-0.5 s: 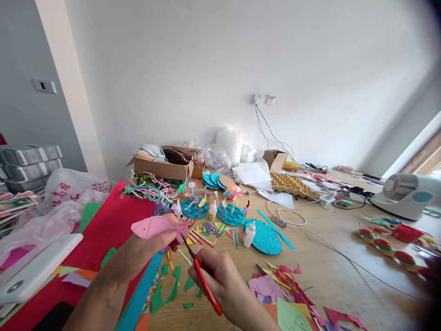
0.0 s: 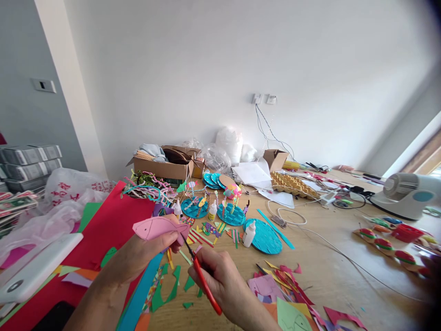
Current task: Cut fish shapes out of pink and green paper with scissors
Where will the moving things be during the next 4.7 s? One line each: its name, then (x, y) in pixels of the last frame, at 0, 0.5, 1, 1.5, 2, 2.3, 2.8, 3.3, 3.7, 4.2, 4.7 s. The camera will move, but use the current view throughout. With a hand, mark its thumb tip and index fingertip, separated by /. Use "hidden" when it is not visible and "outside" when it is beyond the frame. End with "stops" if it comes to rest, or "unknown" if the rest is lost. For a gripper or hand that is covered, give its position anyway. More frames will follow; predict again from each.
pink paper fish: (158, 227) (164, 234) (175, 240) (179, 255) (181, 257) (182, 258) (182, 258) (180, 260) (177, 265) (171, 270) (166, 275)
red-handled scissors: (198, 268) (198, 264) (205, 259) (203, 260) (203, 260) (202, 259) (202, 261) (201, 262) (201, 263) (200, 267) (199, 270)
left hand: (179, 232)/(181, 245) (169, 219)/(168, 218) (177, 239)/(183, 230) (189, 229)/(177, 243) (189, 227)/(181, 242) (188, 226)/(181, 243) (188, 225)/(180, 243) (187, 227)/(180, 243) (189, 231)/(178, 245) (183, 233)/(174, 248) (181, 240)/(169, 252)
right hand: (187, 266)/(203, 279) (189, 266)/(205, 276) (191, 255)/(207, 271) (188, 255)/(197, 272) (192, 256)/(197, 275) (187, 256)/(198, 274) (185, 261)/(199, 276) (186, 263)/(200, 276) (189, 265)/(200, 276) (190, 267)/(205, 278) (189, 271)/(202, 281)

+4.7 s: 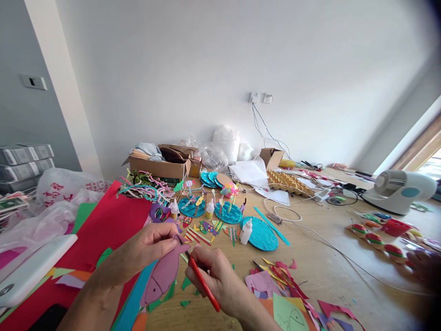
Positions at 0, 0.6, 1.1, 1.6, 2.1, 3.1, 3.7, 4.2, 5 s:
pink paper fish: (163, 274) (158, 274) (153, 280) (151, 282) (166, 266) (191, 224) (185, 226) (173, 218) (164, 211)
red-handled scissors: (196, 268) (195, 269) (194, 269) (196, 269) (218, 244) (229, 235) (222, 238) (215, 241) (198, 262)
left hand: (177, 239)/(165, 251) (177, 240)/(166, 255) (174, 248)/(165, 257) (173, 250)/(163, 258) (182, 250)/(175, 258) (209, 238)/(205, 249) (201, 239)/(195, 251) (190, 228)/(186, 240) (180, 225)/(180, 234)
right hand: (186, 270)/(199, 280) (184, 270)/(200, 280) (182, 273)/(200, 280) (180, 274)/(203, 278) (201, 258)/(209, 254) (205, 237)/(215, 236) (202, 244)/(211, 239) (198, 246)/(205, 250) (188, 260)/(200, 275)

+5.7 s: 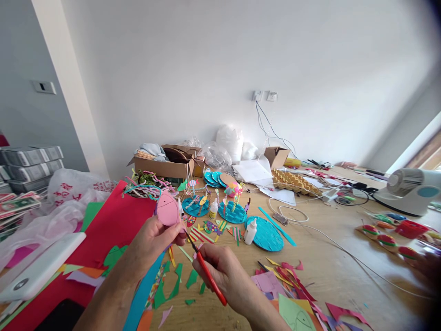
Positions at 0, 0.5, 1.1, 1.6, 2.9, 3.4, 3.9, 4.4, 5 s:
pink paper fish: (168, 211) (170, 211) (169, 213) (171, 215) (173, 216) stops
left hand: (185, 225)/(186, 234) (183, 224)/(184, 234) (182, 225)/(182, 235) (182, 228)/(180, 237) (180, 229)/(178, 239) (180, 229)/(179, 241) (179, 231)/(177, 242) (179, 227)/(177, 239) (180, 225)/(176, 239)

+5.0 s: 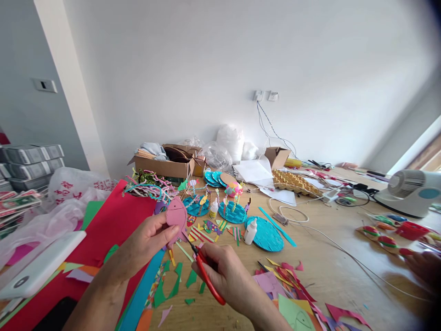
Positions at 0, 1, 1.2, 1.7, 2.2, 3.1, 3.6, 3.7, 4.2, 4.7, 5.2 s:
left hand: (180, 224)/(176, 238) (185, 222)/(180, 232) (189, 223)/(183, 239) (190, 224)/(183, 239) (192, 224)/(185, 238) (187, 221)/(182, 237) (190, 226)/(186, 240) stops
right hand: (194, 261)/(207, 273) (192, 259)/(204, 271) (188, 253)/(198, 269) (194, 252)/(198, 270) (194, 250)/(199, 271) (193, 256)/(202, 272) (190, 256)/(200, 271) (190, 254)/(200, 271) (189, 254)/(200, 271) stops

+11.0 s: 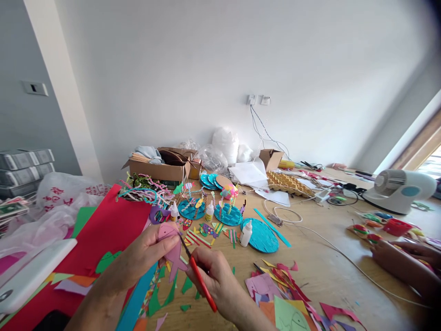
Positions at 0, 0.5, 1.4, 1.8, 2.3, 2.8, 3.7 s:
left hand: (180, 235)/(169, 251) (178, 231)/(171, 247) (180, 235)/(178, 248) (179, 232)/(171, 247) (184, 231)/(178, 246) stops

